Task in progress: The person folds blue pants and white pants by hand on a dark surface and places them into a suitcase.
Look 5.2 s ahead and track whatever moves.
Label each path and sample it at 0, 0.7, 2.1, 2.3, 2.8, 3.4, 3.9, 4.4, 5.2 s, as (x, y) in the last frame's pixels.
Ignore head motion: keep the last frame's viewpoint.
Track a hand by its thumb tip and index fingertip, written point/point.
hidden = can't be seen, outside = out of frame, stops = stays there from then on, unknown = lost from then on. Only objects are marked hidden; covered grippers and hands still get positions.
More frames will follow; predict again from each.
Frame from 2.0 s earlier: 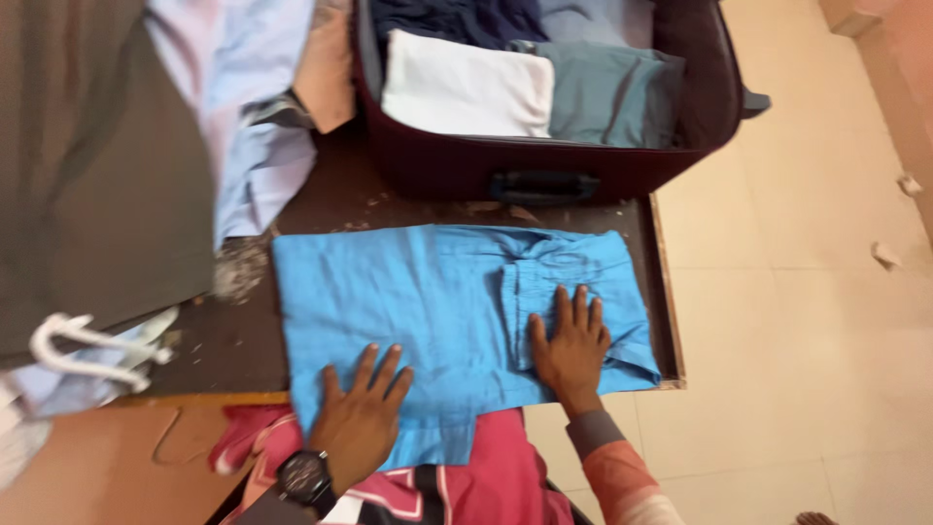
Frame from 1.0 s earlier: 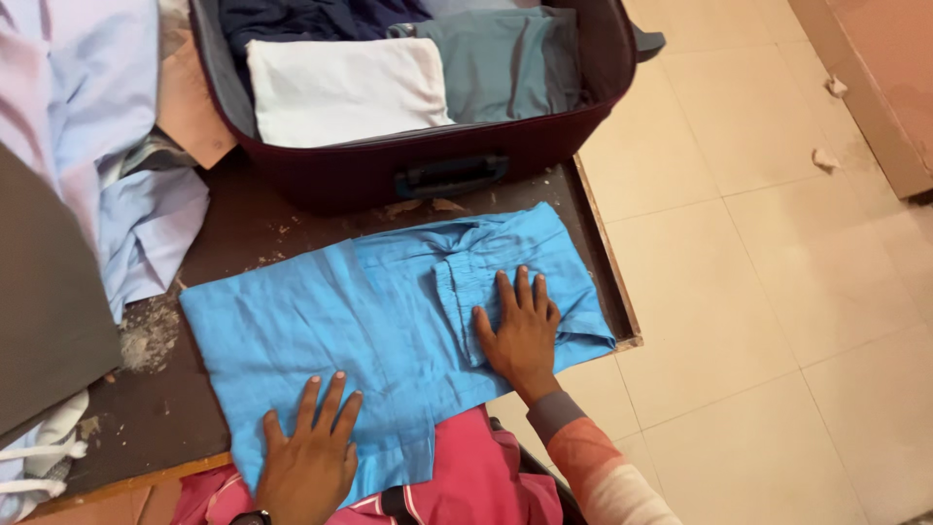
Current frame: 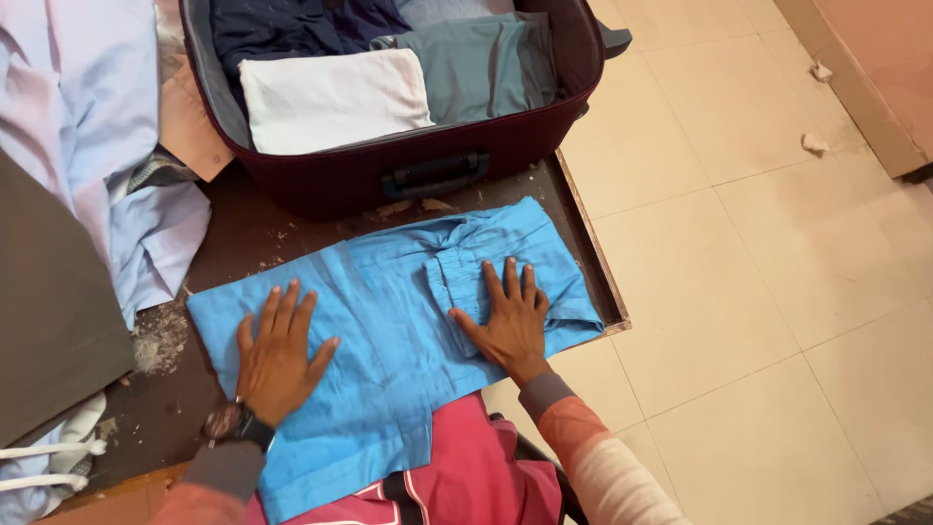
blue pants: (391, 328) (393, 323) (415, 313) (413, 310) (407, 315) (406, 321) (412, 340) (394, 330) (401, 313)
left hand: (332, 340)/(311, 296) (333, 325)/(313, 279) (331, 326)/(312, 280) (332, 323)/(312, 279) (332, 325)/(310, 280) (340, 377)/(326, 337) (336, 457)/(319, 421) (301, 427)/(275, 391) (367, 413)/(346, 382)
right hand: (454, 314)/(490, 263) (451, 320)/(490, 264) (538, 289)/(569, 262) (536, 289)/(570, 258) (470, 310)/(496, 262) (472, 311)/(499, 266) (455, 368)/(467, 339) (385, 427)/(396, 368) (402, 387)/(422, 343)

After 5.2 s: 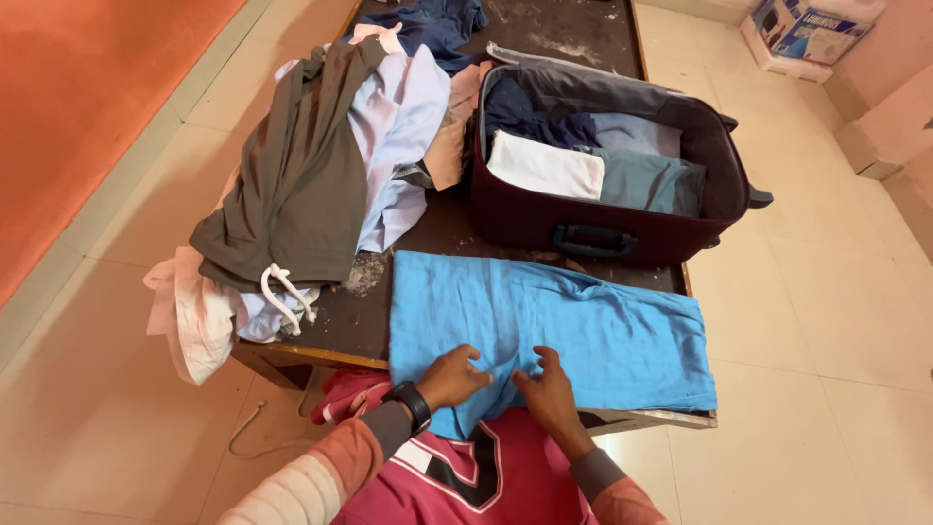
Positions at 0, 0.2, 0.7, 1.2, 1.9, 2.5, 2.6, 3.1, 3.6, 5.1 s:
blue pants: (536, 318) (537, 316) (533, 321) (480, 330) (474, 333) (476, 332) (475, 334) (472, 329) (469, 331) (481, 317)
left hand: (491, 379)/(476, 357) (494, 382)/(480, 352) (488, 370)/(484, 355) (305, 262)/(292, 263) (386, 337)/(386, 292) (430, 388)/(431, 346) (429, 388)/(428, 349) (422, 400)/(423, 345) (420, 366)/(421, 362) (387, 313)/(394, 302)
right hand: (517, 375)/(539, 350) (510, 373)/(520, 348) (507, 369)/(502, 348) (525, 379)/(533, 356) (513, 410)/(520, 370) (517, 378)/(519, 358) (514, 382)/(519, 373) (560, 397)/(557, 386) (558, 411)/(563, 379) (628, 360)/(626, 352)

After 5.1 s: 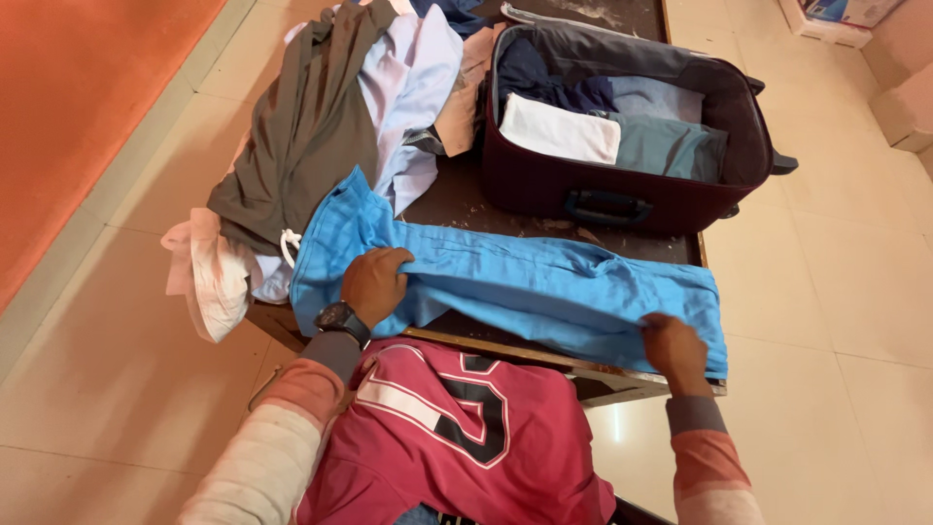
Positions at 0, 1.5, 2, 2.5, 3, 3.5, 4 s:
blue pants: (496, 277) (499, 305) (500, 311) (515, 308) (525, 292) (515, 186) (544, 197)
left hand: (402, 270)/(409, 258) (397, 333)/(384, 333) (409, 326)/(410, 313) (361, 222)/(359, 213) (345, 207)/(342, 210) (310, 43)/outside (479, 345)/(485, 329)
right hand: (643, 325)/(642, 317) (613, 354)/(616, 360) (568, 345)/(577, 307) (688, 322)/(703, 319) (774, 277)/(770, 268) (678, 119)/(706, 64) (649, 312)/(676, 301)

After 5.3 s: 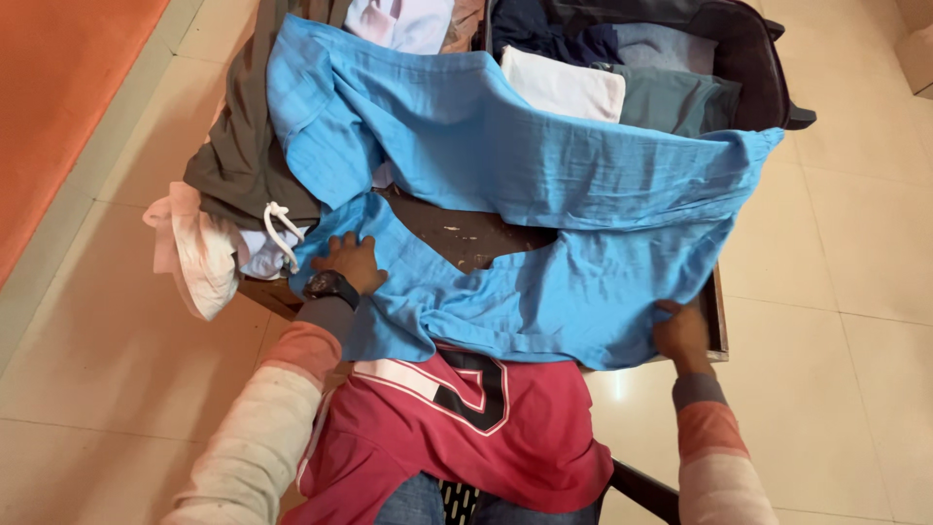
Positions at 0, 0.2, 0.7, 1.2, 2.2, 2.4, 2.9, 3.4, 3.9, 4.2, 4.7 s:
blue pants: (547, 204) (540, 201) (547, 228) (548, 235) (542, 240) (544, 241) (549, 237) (543, 231) (542, 238) stops
left hand: (383, 278)/(369, 245) (391, 273)/(368, 243) (443, 308)/(433, 260) (362, 255)/(341, 232) (416, 281)/(419, 243) (379, 265)/(360, 226) (441, 302)/(436, 261) (432, 287)/(445, 247) (426, 287)/(414, 280) (437, 290)/(452, 258) (444, 283)/(444, 284)
right hand: (664, 323)/(662, 300) (724, 323)/(729, 312) (634, 306)/(651, 286) (557, 334)/(563, 334) (554, 325)/(565, 285) (565, 325)/(580, 290) (573, 321)/(580, 291) (610, 311)/(640, 275) (653, 320)/(654, 320) (651, 309)/(674, 293) (682, 331)/(677, 317)

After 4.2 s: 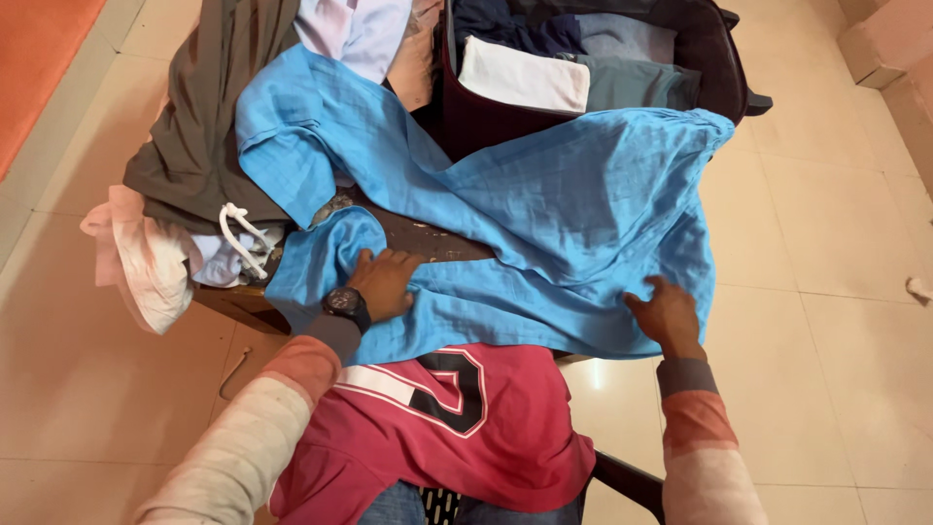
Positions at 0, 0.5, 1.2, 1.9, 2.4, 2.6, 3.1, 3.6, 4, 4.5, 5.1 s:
blue pants: (510, 233) (510, 236) (505, 248) (491, 230) (501, 238) (503, 239) (508, 242) (504, 244) (513, 249) (504, 240) (482, 236)
left hand: (407, 294)/(421, 261) (414, 287)/(414, 288) (419, 297)/(406, 294) (482, 289)/(492, 244) (487, 292)/(488, 233) (489, 291)/(490, 236) (495, 290)/(495, 239) (493, 290)/(493, 243) (492, 289)/(491, 242) (490, 283)/(488, 241) (384, 195)/(377, 169)
right hand: (624, 301)/(646, 284) (656, 321)/(651, 307) (609, 292)/(625, 269) (599, 251)/(611, 204) (704, 189)/(719, 162) (660, 228)/(689, 206) (669, 288)/(667, 280) (620, 293)/(646, 272) (767, 353)/(778, 366) (553, 275)/(574, 248) (547, 284)/(566, 258)

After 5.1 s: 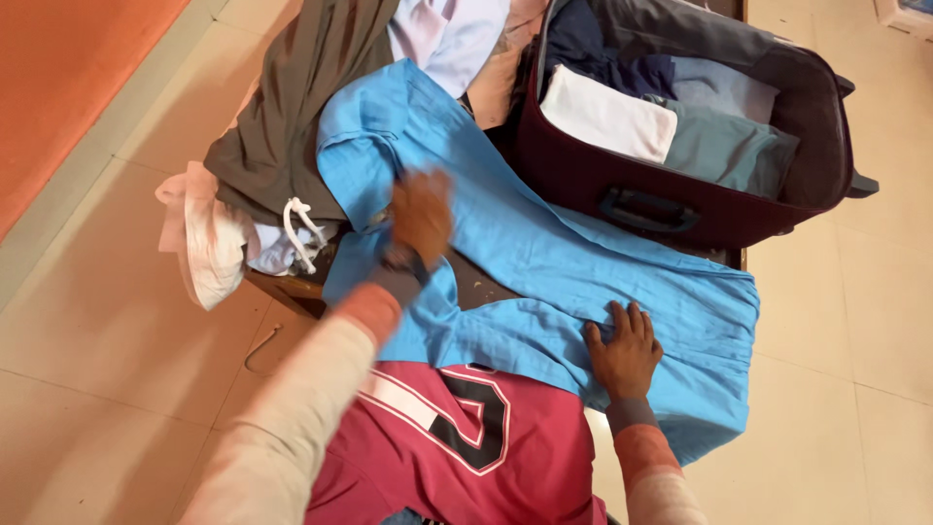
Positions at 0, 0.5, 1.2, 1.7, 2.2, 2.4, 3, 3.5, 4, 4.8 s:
blue pants: (532, 265) (535, 264) (526, 262) (524, 275) (516, 272) (512, 270) (516, 275) (516, 278) (526, 272) (529, 264)
left hand: (439, 204)/(438, 175) (329, 36)/(329, 39) (396, 170)/(390, 162) (378, 210)/(374, 200) (406, 138)/(401, 137) (400, 106)/(397, 106) (446, 161)/(447, 147) (410, 231)/(401, 221) (485, 269)/(472, 203) (453, 213)/(450, 191)
right hand: (589, 328)/(615, 304) (590, 329)/(617, 305) (608, 326)/(623, 312) (623, 333)/(620, 349) (615, 327)/(621, 340) (615, 327)/(620, 340) (614, 325)/(625, 326) (604, 325)/(625, 308) (599, 292)/(630, 264) (608, 252)/(639, 227)

